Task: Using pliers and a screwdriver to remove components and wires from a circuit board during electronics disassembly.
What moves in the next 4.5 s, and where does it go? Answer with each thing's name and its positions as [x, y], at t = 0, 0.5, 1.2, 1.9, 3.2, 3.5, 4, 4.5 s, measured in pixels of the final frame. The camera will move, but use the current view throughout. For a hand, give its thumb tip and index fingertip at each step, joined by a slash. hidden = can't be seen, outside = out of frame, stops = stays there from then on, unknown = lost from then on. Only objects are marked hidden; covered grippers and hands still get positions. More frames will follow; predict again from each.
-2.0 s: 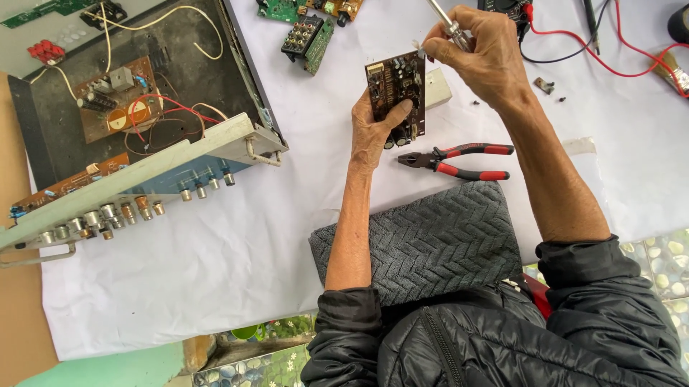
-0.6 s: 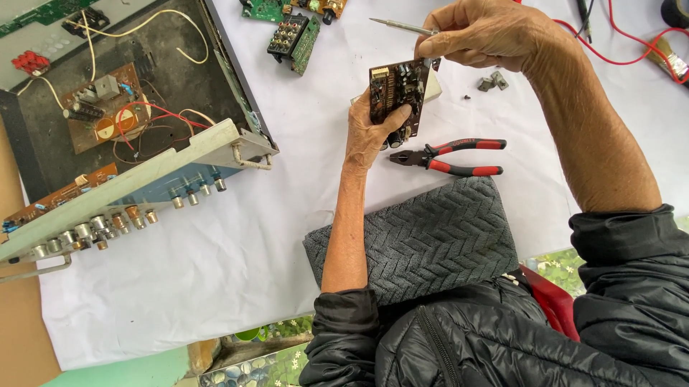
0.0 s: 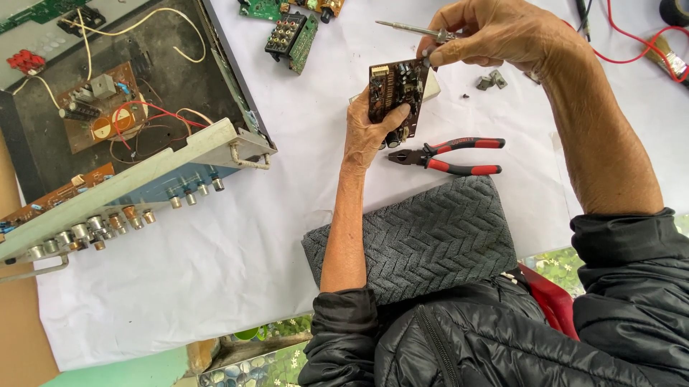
brown circuit board: [396, 99] [395, 97] [394, 99] [384, 97] [378, 97] [382, 99] [387, 101] [397, 107]
red and black pliers: [438, 157] [438, 157] [438, 157] [438, 157] [477, 111] [461, 107] [475, 87] [474, 82]
clear-handled screwdriver: [433, 34] [436, 30] [468, 38] [512, 125] stops
left hand: [408, 105]/[404, 88] [407, 103]/[401, 85] [407, 101]/[400, 91] [394, 99]/[389, 83] [386, 99]/[381, 84] [389, 100]/[384, 82] [395, 104]/[391, 84] [407, 110]/[404, 93]
right hand: [433, 62]/[427, 59] [429, 59]/[430, 52] [446, 55]/[455, 36] [454, 170]/[455, 128] [487, 121]/[496, 129] [477, 109]/[473, 134] [480, 106]/[483, 112] [486, 108]/[491, 107]

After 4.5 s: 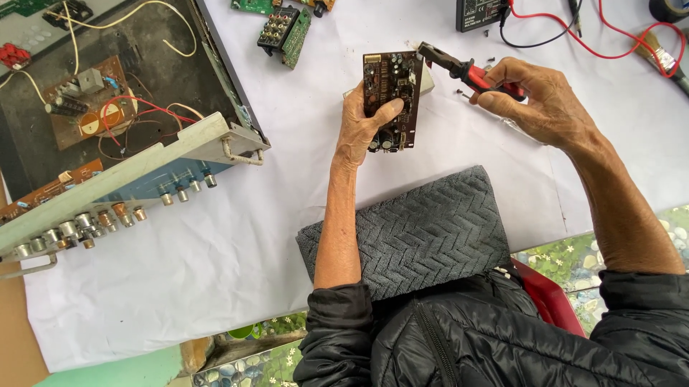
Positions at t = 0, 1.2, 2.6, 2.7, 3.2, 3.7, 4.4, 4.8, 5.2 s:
right hand: [480, 101]/[485, 99] [492, 94]/[487, 106] [484, 90]/[472, 113] [488, 88]/[471, 112] [488, 86]/[474, 110] [488, 86]/[493, 107] [479, 84]/[473, 108] [473, 94]/[474, 106] [476, 85]/[472, 104]

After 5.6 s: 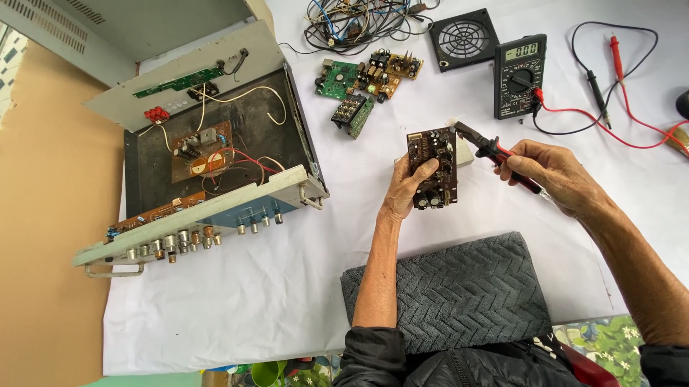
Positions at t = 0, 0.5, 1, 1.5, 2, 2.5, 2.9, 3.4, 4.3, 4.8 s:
brown circuit board: [433, 168] [429, 168] [427, 167] [421, 166] [409, 162] [410, 162] [413, 164] [412, 168] [414, 167] [420, 171]
red and black pliers: [494, 153] [491, 153] [488, 148] [477, 144] [447, 142] [446, 150] [448, 154] [447, 156] [470, 148] [492, 150]
left hand: [436, 163]/[439, 152] [434, 161]/[450, 159] [431, 157]/[449, 155] [426, 154]/[440, 154] [412, 149]/[425, 144] [419, 148]/[423, 139] [423, 150]/[424, 137] [420, 163]/[420, 142] [397, 159]/[428, 149] [407, 166]/[441, 155]
right hand: [509, 159]/[505, 173] [507, 159]/[503, 175] [499, 164]/[499, 168] [482, 167]/[492, 158] [454, 155]/[455, 160] [452, 162]/[451, 166] [449, 169]/[450, 170] [450, 173]/[452, 173] [481, 162]/[480, 164] [512, 158]/[499, 173]

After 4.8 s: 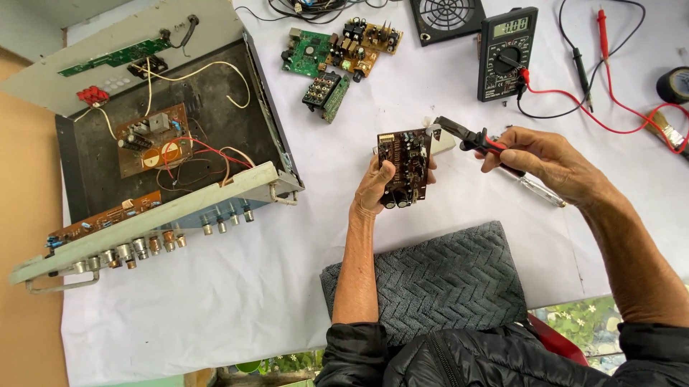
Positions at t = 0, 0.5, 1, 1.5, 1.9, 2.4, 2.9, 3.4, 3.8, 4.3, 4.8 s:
red and black pliers: [480, 143] [489, 152] [489, 155] [490, 156] [492, 156] [491, 154] [488, 157] [488, 156] [488, 157] [483, 153] [479, 141]
left hand: [391, 165]/[425, 147] [392, 169]/[427, 153] [394, 169]/[430, 159] [398, 170]/[430, 164] [398, 171]/[430, 162] [395, 172]/[430, 165] [395, 174]/[434, 160] [397, 172]/[432, 162] [400, 170]/[433, 164] [401, 164]/[430, 163] [404, 154]/[428, 154]
right hand: [501, 152]/[486, 168] [516, 155]/[491, 178] [517, 171]/[498, 183] [517, 170]/[509, 178] [520, 169]/[501, 179] [520, 161]/[507, 173] [518, 166]/[497, 182] [512, 163]/[505, 177] [509, 158]/[504, 175] [502, 154]/[503, 179] [490, 159]/[495, 151]

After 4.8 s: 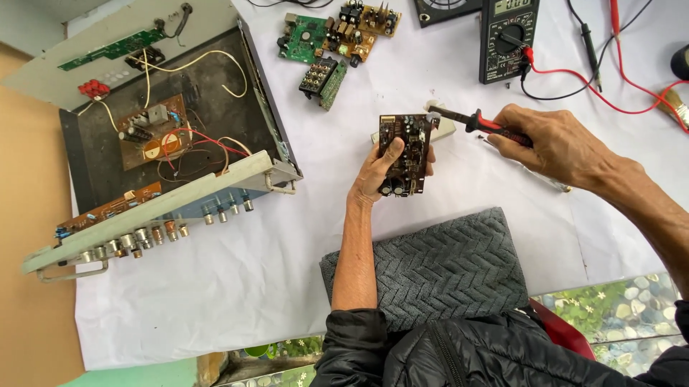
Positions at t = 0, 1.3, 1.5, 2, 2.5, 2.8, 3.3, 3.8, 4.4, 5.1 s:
brown circuit board: [404, 154] [399, 145] [399, 145] [402, 147] [408, 150] [411, 152] [411, 152] [410, 151] [415, 157] [417, 152]
red and black pliers: [481, 125] [469, 105] [467, 103] [457, 103] [460, 101] [467, 105] [473, 103] stops
left hand: [402, 139]/[428, 139] [385, 136]/[421, 130] [384, 135]/[420, 131] [390, 137]/[424, 135] [405, 140]/[426, 136] [413, 143]/[431, 144] [415, 139]/[434, 144] [410, 138]/[430, 141] [423, 144]/[442, 152] [421, 136]/[443, 149]
right hand: [493, 143]/[498, 135] [483, 132]/[494, 116] [485, 122]/[500, 115] [500, 106]/[495, 105] [499, 104]/[502, 106] [492, 117]/[499, 104] [492, 114]/[494, 104] [499, 107]/[499, 100] [493, 121]/[502, 103] [485, 124]/[495, 114]

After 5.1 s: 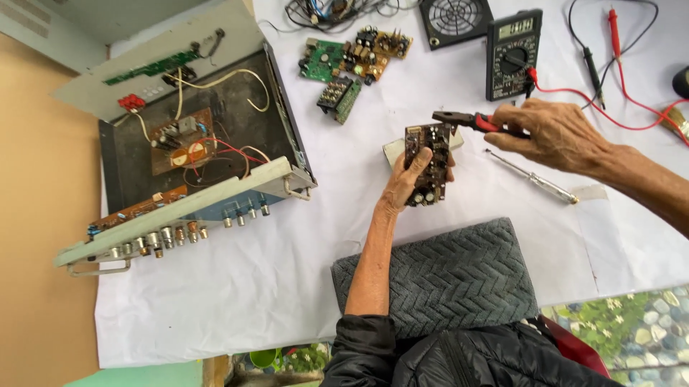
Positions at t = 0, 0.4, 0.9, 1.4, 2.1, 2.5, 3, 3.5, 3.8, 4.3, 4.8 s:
brown circuit board: [426, 163] [420, 161] [411, 155] [393, 151] [388, 150] [387, 150] [389, 148] [392, 148] stops
red and black pliers: [480, 123] [487, 109] [461, 121] [444, 80] [433, 107] [430, 108] stops
left hand: [429, 148]/[451, 162] [418, 146]/[440, 149] [404, 138]/[429, 134] [371, 138]/[402, 121] [370, 137]/[396, 118] [370, 138]/[396, 121] [371, 135]/[397, 120] [375, 136]/[402, 126] [378, 136]/[404, 123] stops
right hand: [491, 139]/[500, 131] [503, 137]/[512, 114] [467, 142]/[470, 132] [437, 102]/[445, 103] [429, 123]/[435, 120] [428, 123]/[434, 121] stops

